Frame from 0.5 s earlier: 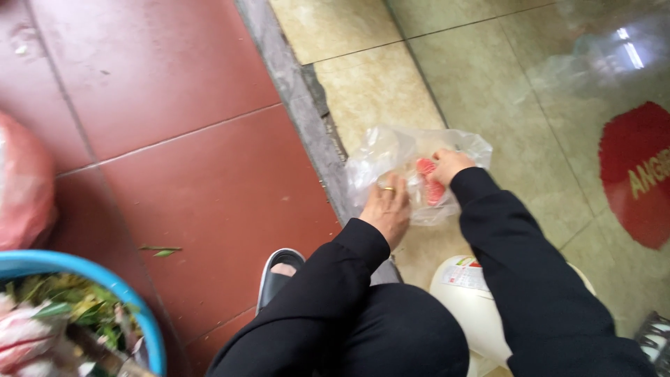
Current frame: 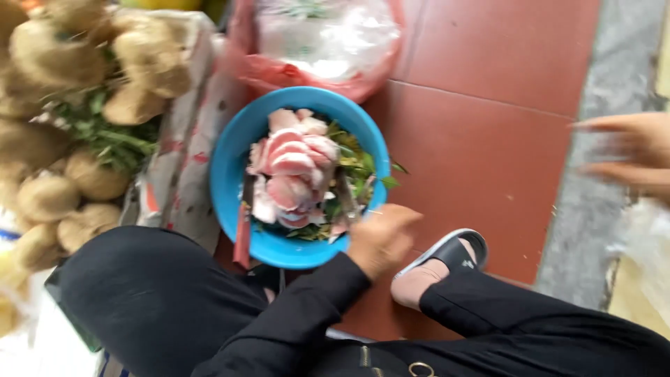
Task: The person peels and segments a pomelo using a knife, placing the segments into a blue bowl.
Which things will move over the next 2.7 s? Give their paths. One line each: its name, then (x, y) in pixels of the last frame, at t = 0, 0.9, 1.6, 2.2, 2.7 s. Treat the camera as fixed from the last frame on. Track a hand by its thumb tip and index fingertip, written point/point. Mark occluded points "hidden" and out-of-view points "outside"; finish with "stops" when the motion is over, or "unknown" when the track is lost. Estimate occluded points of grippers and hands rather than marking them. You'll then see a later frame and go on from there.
dark-bladed knife: (347, 199) (352, 212) (319, 227) (322, 212) (315, 194)
pomelo segment with white pith: hidden (290, 182) (291, 181) (317, 189) (321, 192)
left hand: (408, 231)/(418, 213) (278, 157)/(278, 156) (275, 158)/(296, 167) (305, 164)/(314, 174) (322, 167)/(326, 193)

